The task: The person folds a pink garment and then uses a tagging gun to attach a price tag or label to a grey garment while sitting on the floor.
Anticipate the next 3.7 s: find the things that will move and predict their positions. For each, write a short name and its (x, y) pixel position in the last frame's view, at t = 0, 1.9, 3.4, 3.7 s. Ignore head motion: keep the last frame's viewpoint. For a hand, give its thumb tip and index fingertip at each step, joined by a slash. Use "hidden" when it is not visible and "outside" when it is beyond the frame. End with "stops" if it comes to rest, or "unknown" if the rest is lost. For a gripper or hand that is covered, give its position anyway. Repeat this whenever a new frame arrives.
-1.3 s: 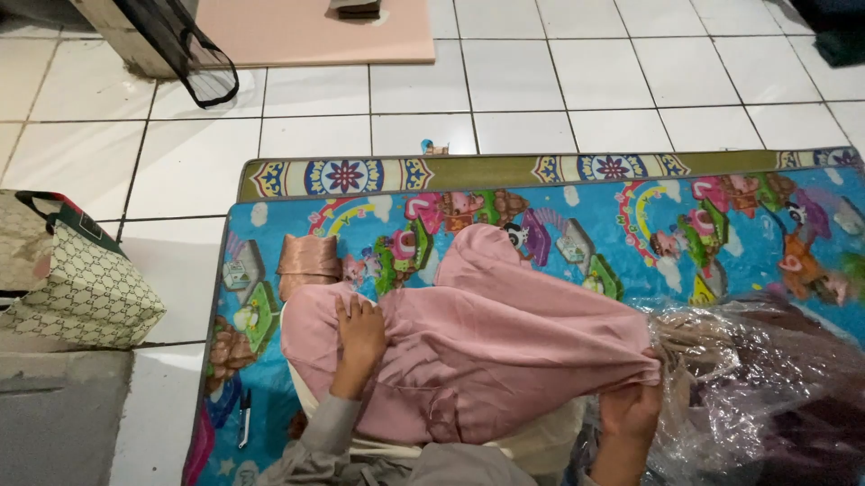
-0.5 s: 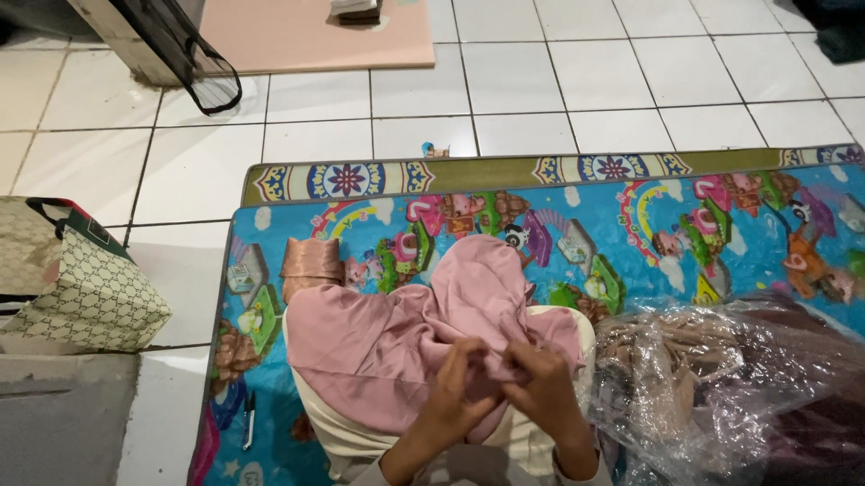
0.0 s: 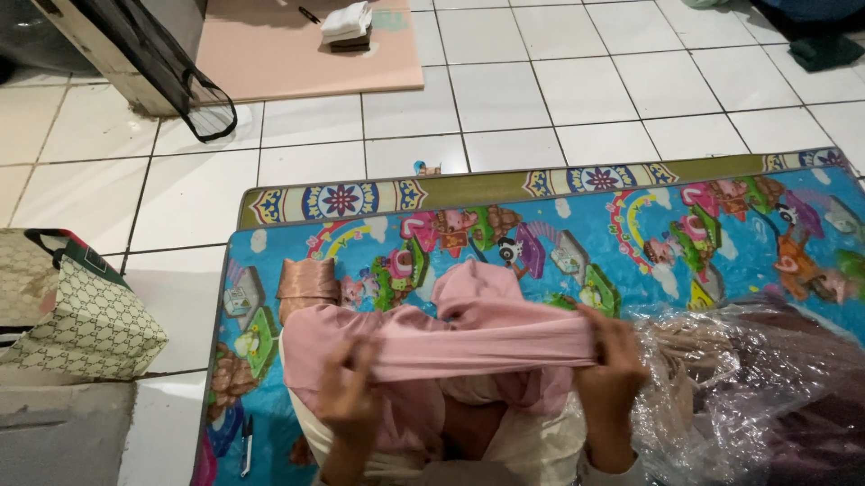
pink garment: (453, 344) (468, 315) (448, 292) (436, 294)
left hand: (368, 364)/(373, 339) (187, 370)/(171, 406) (440, 226)/(445, 241) (422, 219)/(425, 226)
right hand: (578, 329)/(588, 308) (778, 334)/(790, 338) (482, 350)/(477, 341) (447, 360)/(448, 349)

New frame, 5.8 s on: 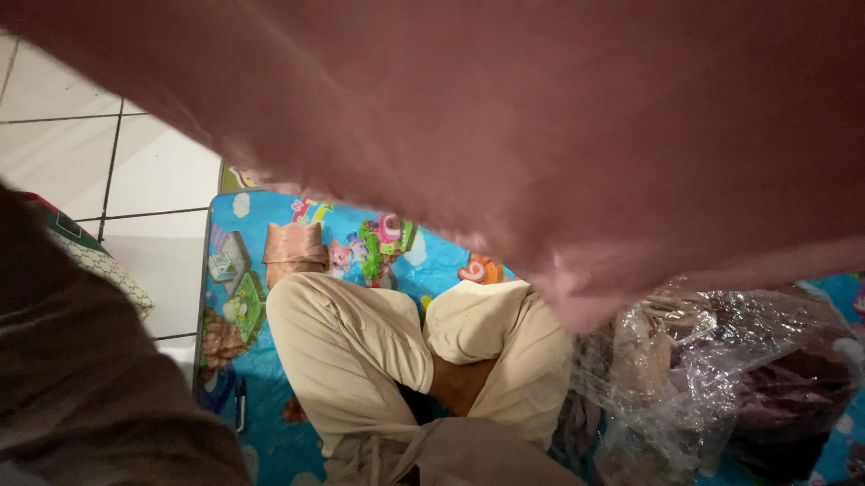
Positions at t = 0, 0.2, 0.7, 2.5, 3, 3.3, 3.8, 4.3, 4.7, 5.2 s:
pink garment: (502, 248) (489, 240) (439, 214) (448, 291) (439, 150) (429, 77) (428, 178) (450, 232) (461, 229) (454, 230)

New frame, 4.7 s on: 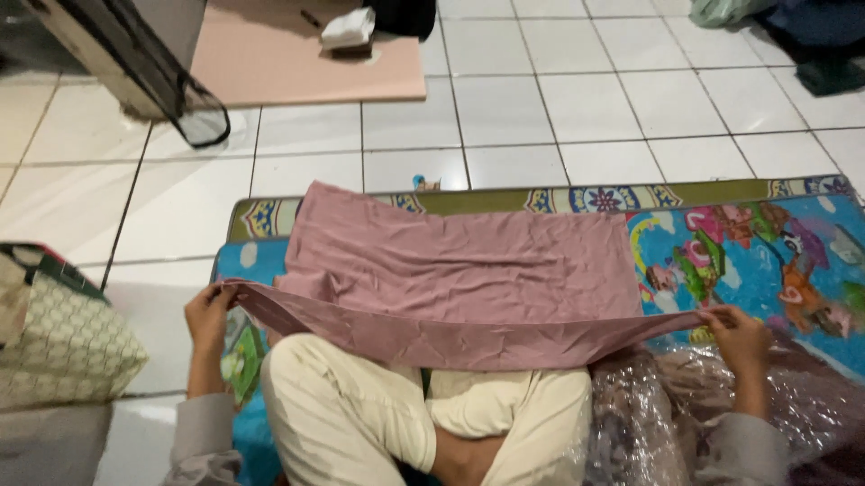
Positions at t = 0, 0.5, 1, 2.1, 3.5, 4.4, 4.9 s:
pink garment: (459, 286) (451, 283) (452, 284) (480, 283) (480, 263) (521, 158) (482, 215)
left hand: (230, 289)/(231, 282) (261, 287)/(256, 287) (280, 282)/(275, 275) (320, 201)/(314, 203) (183, 218)/(189, 210) (168, 128)/(169, 109) (237, 210)/(241, 194)
right hand: (704, 315)/(710, 311) (631, 251)/(634, 253) (616, 229)/(620, 235) (629, 227)/(636, 226) unknown

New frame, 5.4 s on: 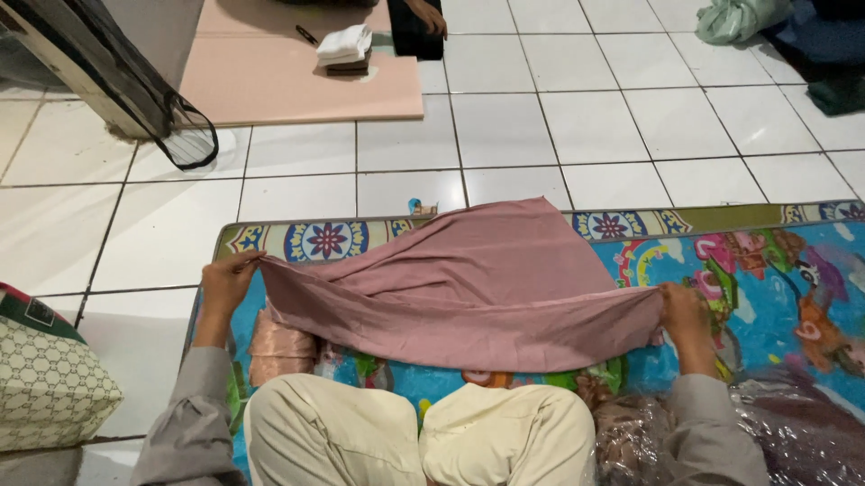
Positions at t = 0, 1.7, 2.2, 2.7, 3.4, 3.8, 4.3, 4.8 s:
pink garment: (480, 290) (464, 148) (451, 211) (447, 329) (432, 310) (450, 309) (460, 311) (475, 292)
left hand: (258, 263)/(260, 250) (5, 12)/outside (106, 285)/(116, 281) (124, 395)/(140, 396) (220, 257)/(219, 255) (264, 240)/(263, 236) (287, 225)/(290, 224) (261, 222)/(263, 216)

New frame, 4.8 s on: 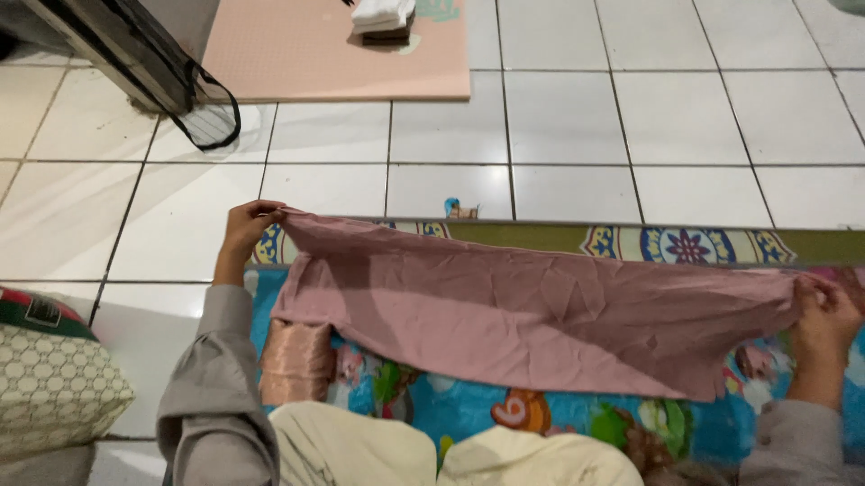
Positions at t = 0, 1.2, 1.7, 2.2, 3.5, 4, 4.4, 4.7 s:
pink garment: (514, 313) (521, 315) (566, 309) (525, 317) (502, 326) (511, 300) (511, 290) (506, 298)
left hand: (282, 214)/(284, 206) (372, 224)/(373, 223) (238, 189)/(246, 171) (198, 185)/(206, 178) (254, 337)/(258, 329) (293, 242)/(298, 237) (310, 215)/(318, 210) (318, 240)/(304, 227)
right hand: (798, 284)/(808, 282) (760, 297)/(766, 291) unknown

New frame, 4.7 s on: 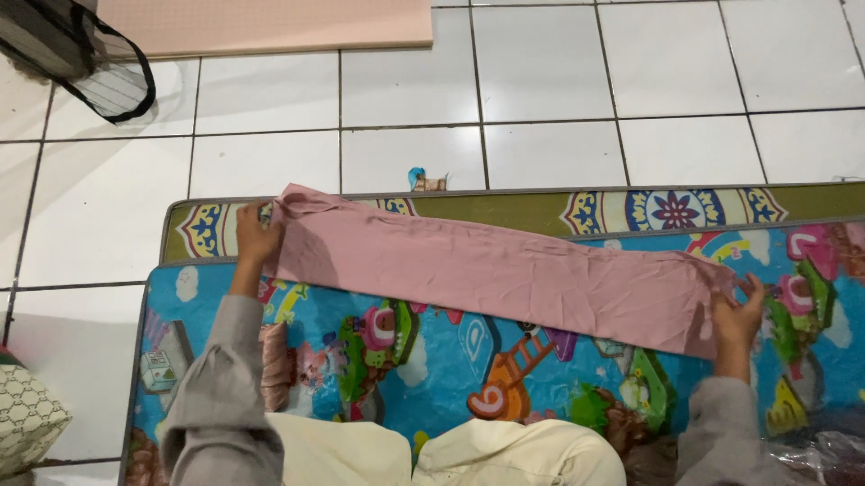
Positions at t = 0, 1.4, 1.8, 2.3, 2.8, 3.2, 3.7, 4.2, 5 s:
pink garment: (493, 273) (504, 289) (491, 286) (489, 285) (460, 290) (509, 171) (491, 262) (496, 283) (493, 261)
left hand: (280, 219)/(263, 204) (294, 216)/(291, 211) (310, 251)/(310, 240) (251, 325)/(260, 311) (173, 272)/(177, 258) (120, 171)/(98, 148) (231, 306)/(234, 293) (233, 291)/(241, 280) (272, 231)/(275, 223)
right hand: (716, 296)/(749, 278) (732, 323)/(763, 319) (555, 262)/(558, 249) (431, 300)/(417, 278) (678, 329)/(672, 315) outside (762, 374)/(757, 358) (742, 386)/(736, 372) (717, 323)/(723, 310)

